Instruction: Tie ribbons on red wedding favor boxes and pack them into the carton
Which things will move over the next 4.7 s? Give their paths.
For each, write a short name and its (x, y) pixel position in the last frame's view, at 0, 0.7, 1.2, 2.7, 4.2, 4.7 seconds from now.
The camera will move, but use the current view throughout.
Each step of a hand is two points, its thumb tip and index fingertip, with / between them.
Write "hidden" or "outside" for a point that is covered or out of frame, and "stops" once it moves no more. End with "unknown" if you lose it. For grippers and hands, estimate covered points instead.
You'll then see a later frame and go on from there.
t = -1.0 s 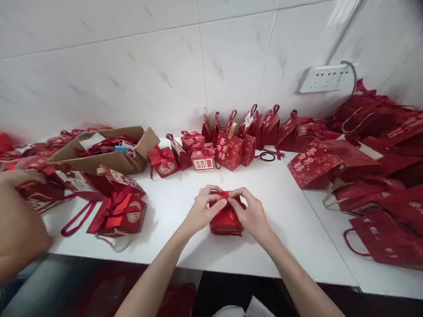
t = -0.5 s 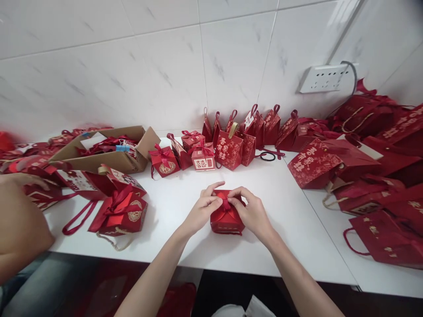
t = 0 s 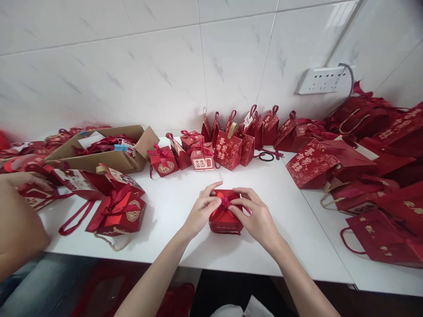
left hand: (220, 198)/(222, 213) (215, 200)/(222, 207) (214, 209)/(217, 205) (213, 209)/(215, 216) (214, 206)/(208, 219) (214, 207)/(207, 218)
right hand: (231, 205)/(228, 206) (237, 203)/(236, 210) (240, 205)/(242, 208) (244, 206)/(253, 219) (234, 205)/(241, 214) (242, 201)/(251, 213)

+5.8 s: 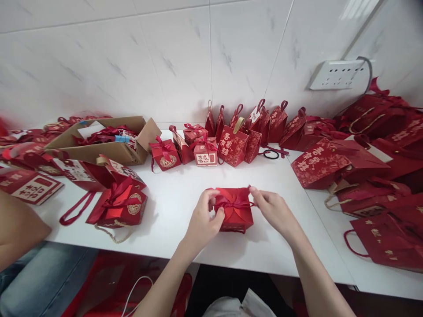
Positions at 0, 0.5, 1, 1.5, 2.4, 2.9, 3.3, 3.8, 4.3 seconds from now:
red favor box with ribbon bow and red cord handles: (233, 210) (233, 208) (234, 209) (233, 202) (229, 208) (233, 207) (256, 216) (316, 238) hidden
left hand: (220, 208)/(221, 195) (219, 202)/(213, 213) (219, 205)/(215, 215) (207, 184)/(204, 177) (212, 201)/(207, 211) (194, 220)/(191, 227) (237, 205)/(233, 195) (276, 238)/(268, 236) outside
right hand: (249, 188)/(261, 205) (248, 197)/(255, 213) (251, 200)/(255, 213) (275, 201)/(258, 220) (233, 222)/(244, 186) (240, 227)/(253, 185) (265, 239)/(285, 194) (331, 266)/(384, 233) unknown

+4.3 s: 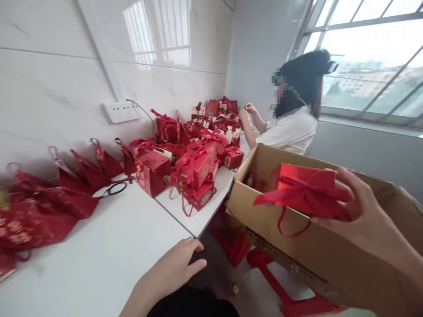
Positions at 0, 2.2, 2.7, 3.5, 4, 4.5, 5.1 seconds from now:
red favor box with ribbon bow, gold emblem and gold cord handles: hidden hidden hidden outside (68, 259) (73, 258) (67, 265)
left hand: (203, 258)/(207, 256) (266, 209)/(267, 190) outside unknown

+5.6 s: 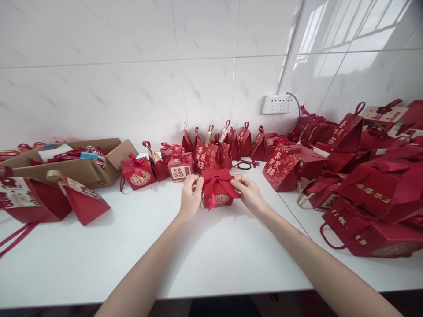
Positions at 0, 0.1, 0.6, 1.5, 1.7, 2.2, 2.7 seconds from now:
left hand: (202, 178)/(202, 184) (201, 178)/(202, 184) (199, 178)/(200, 186) (206, 185)/(201, 183) (210, 184)/(207, 188) (209, 185)/(203, 190) (209, 181)/(203, 190)
right hand: (231, 179)/(235, 186) (232, 179)/(235, 185) (223, 206)/(231, 166) (229, 201)/(232, 165) (233, 196)/(233, 167) (232, 178)/(237, 186) (234, 177)/(240, 184)

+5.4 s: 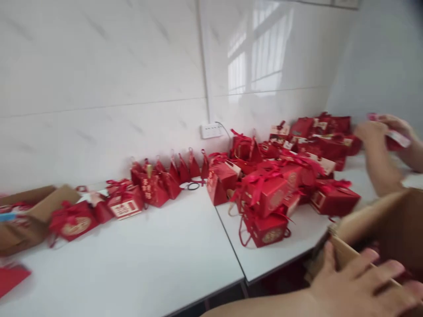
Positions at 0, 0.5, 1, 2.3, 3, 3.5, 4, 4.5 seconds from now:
red floral triangular favor box with gold characters: (217, 185) (217, 185) (217, 185) (216, 186) (209, 194) (195, 227) (194, 230) (165, 234)
red triangular favor box with cartoon couple and cream flap: (228, 174) (228, 174) (228, 174) (220, 173) (209, 181) (185, 204) (183, 206) (148, 211)
left hand: outside/(416, 289) (244, 303)/(257, 288) (187, 261)/(195, 254) (169, 219)/(172, 224) (169, 221)/(173, 226) (169, 219)/(169, 201) (171, 221)/(176, 215) (139, 234)/(146, 226)

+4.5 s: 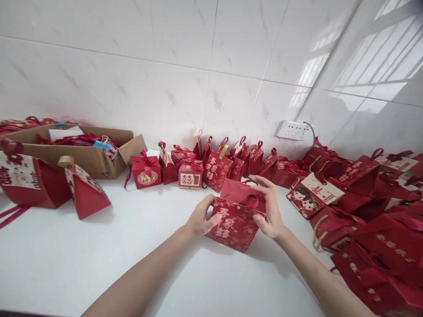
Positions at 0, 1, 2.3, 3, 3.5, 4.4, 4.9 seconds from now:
red floral triangular favor box with gold characters: (233, 224) (218, 214) (215, 206) (237, 234) (243, 239) (242, 241) (244, 237)
red triangular favor box with cartoon couple and cream flap: (243, 195) (252, 196) (256, 203) (262, 200) stops
left hand: (223, 215)/(223, 208) (210, 197)/(209, 193) (209, 198)/(209, 190) (228, 228)/(230, 217) (236, 233)/(233, 227) (234, 235)/(236, 225) (235, 237)/(236, 221)
right hand: (258, 215)/(252, 191) (263, 194)/(259, 187) (268, 193)/(269, 193) (265, 208)/(262, 201) (259, 214)/(257, 211) (352, 251)/(321, 228) unknown

